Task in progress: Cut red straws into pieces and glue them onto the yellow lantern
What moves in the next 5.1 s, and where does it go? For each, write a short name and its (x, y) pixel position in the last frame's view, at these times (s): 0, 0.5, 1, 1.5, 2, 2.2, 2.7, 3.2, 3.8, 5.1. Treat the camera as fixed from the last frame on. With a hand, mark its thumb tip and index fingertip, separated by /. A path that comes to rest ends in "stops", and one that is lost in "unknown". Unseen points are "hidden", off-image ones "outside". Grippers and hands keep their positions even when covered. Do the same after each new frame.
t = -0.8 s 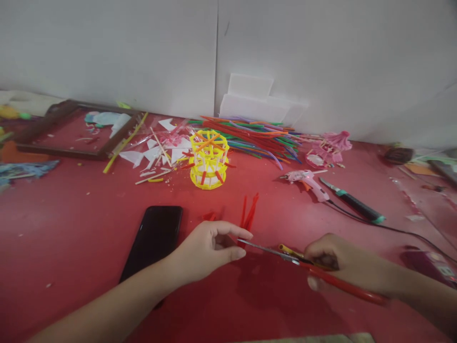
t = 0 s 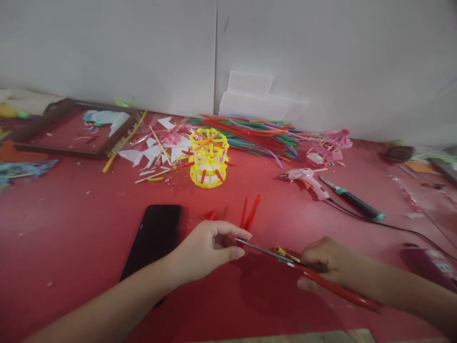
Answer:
scissors with yellow and red handles: (300, 266) (302, 256) (284, 233) (302, 227) stops
bunch of red straws: (247, 220) (240, 210) (236, 199) (237, 196) (231, 192) (230, 195) (223, 191) (241, 198) (243, 204) (240, 207)
left hand: (246, 253)/(249, 240) (242, 243)/(243, 224) (238, 235)/(243, 214) (228, 232)/(243, 214) (231, 229)/(238, 208) (219, 221)/(232, 207) (213, 215)/(219, 203) (233, 231)/(243, 216) (234, 227)/(245, 226) (239, 237)/(244, 228)
right hand: (297, 285)/(315, 287) (296, 268)/(312, 267) (281, 233)/(271, 236) (235, 234)/(235, 235) (245, 220)/(245, 227) (253, 210)/(252, 217) (256, 205)/(257, 208) (251, 209)/(253, 211) (250, 214)/(251, 216) (245, 228)/(249, 213)

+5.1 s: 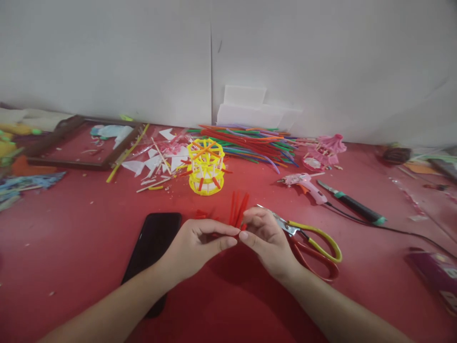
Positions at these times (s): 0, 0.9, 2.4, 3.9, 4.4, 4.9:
bunch of red straws: (237, 213) (236, 225) (243, 220) (233, 219) (230, 223) (228, 220)
left hand: (237, 243)/(240, 234) (242, 270)/(247, 265) (244, 247)/(230, 240) (239, 246)/(227, 237) (240, 260)/(228, 240) (240, 250)/(236, 239)
right hand: (241, 234)/(245, 219) (240, 247)/(241, 242) (237, 241)/(236, 238) (235, 249)/(234, 232) (231, 257)/(230, 239) (233, 254)/(230, 237)

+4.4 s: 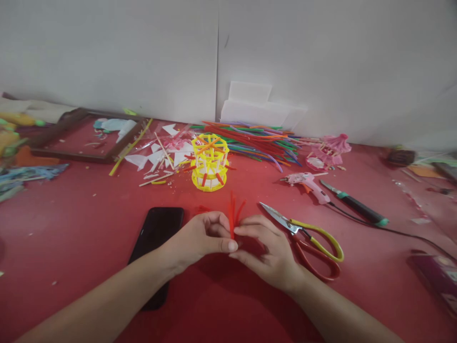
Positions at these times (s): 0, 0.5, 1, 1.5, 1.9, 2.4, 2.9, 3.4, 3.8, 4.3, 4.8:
bunch of red straws: (233, 218) (231, 216) (230, 214) (222, 212) (223, 218) (225, 216) (223, 216) (220, 219) (228, 211) stops
left hand: (243, 255)/(231, 236) (243, 245)/(239, 235) (242, 243)/(237, 234) (238, 232)/(233, 228) (242, 242)/(236, 233) (238, 243)/(235, 234) (238, 243)/(235, 237) (238, 243)/(236, 236) (237, 230)/(216, 225) (235, 232)/(241, 224) (237, 233)/(242, 223)
right hand: (233, 252)/(233, 234) (236, 249)/(233, 232) (237, 244)/(232, 233) (241, 237)/(239, 232) (241, 239)/(234, 240) (242, 248)/(233, 245) (241, 247)/(234, 248) (239, 247)/(233, 255) (238, 240)/(230, 247) (240, 243)/(236, 249) (239, 246)/(236, 248)

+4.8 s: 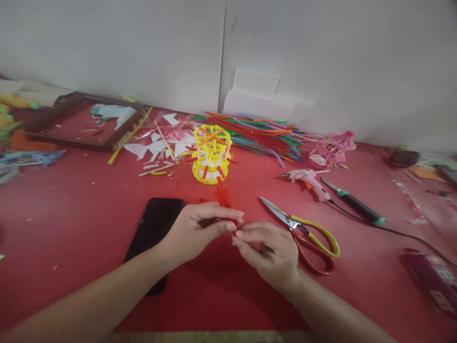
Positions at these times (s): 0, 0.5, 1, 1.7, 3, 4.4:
scissors with yellow and red handles: (299, 225) (299, 225) (299, 225) (299, 226) (304, 260) (298, 261)
bunch of red straws: (226, 203) (226, 200) (226, 200) (232, 208) (241, 221) (243, 224)
left hand: (236, 226)/(242, 217) (237, 223)/(240, 208) (237, 223)/(238, 209) (237, 229)/(242, 218) (242, 252)/(250, 235) (242, 259)/(253, 239)
right hand: (238, 238)/(235, 241) (238, 236)/(230, 238) (236, 234)/(240, 231) (320, 249)/(313, 245) (304, 279)/(322, 264) (297, 271)/(321, 262)

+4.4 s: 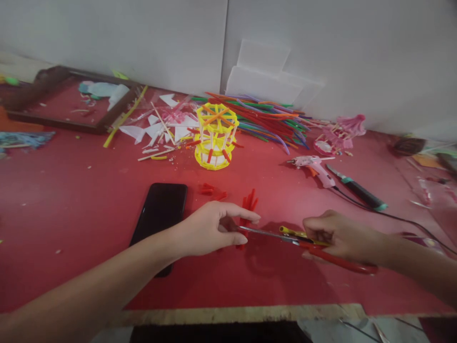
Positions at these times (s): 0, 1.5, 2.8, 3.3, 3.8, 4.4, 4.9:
scissors with yellow and red handles: (303, 243) (307, 208) stops
bunch of red straws: (248, 209) (240, 186) (226, 171) (226, 175) (237, 188) (241, 196) (240, 201)
left hand: (248, 242)/(258, 223) (236, 214)/(248, 195) (219, 191)/(232, 177) (228, 190)/(235, 185) (245, 216)/(249, 200) (240, 211)/(253, 214) (242, 211)/(234, 176)
right hand: (300, 253)/(324, 244) (238, 219)/(237, 215) (253, 198)/(257, 199) (250, 197)/(248, 193) (249, 200)/(247, 199) (243, 208)/(247, 207) (241, 209)/(249, 194)

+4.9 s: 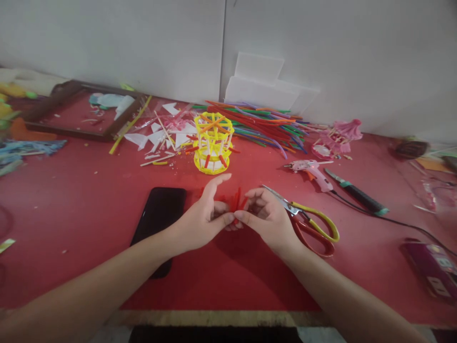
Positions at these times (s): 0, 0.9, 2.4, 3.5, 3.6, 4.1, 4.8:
bunch of red straws: (236, 205) (231, 195) (241, 207) (235, 205) (235, 205) (240, 219) (235, 230)
left hand: (238, 215)/(231, 181) (236, 205)/(233, 205) (237, 211)/(240, 205) (237, 209)/(238, 209) (238, 210)/(240, 213) (244, 222)/(243, 232) (245, 233)/(237, 243)
right hand: (236, 213)/(245, 199) (250, 203)/(258, 195) (246, 209)/(248, 205) (236, 217)/(244, 216) (235, 218)/(243, 218) (246, 215)/(242, 209) (243, 224)/(242, 225)

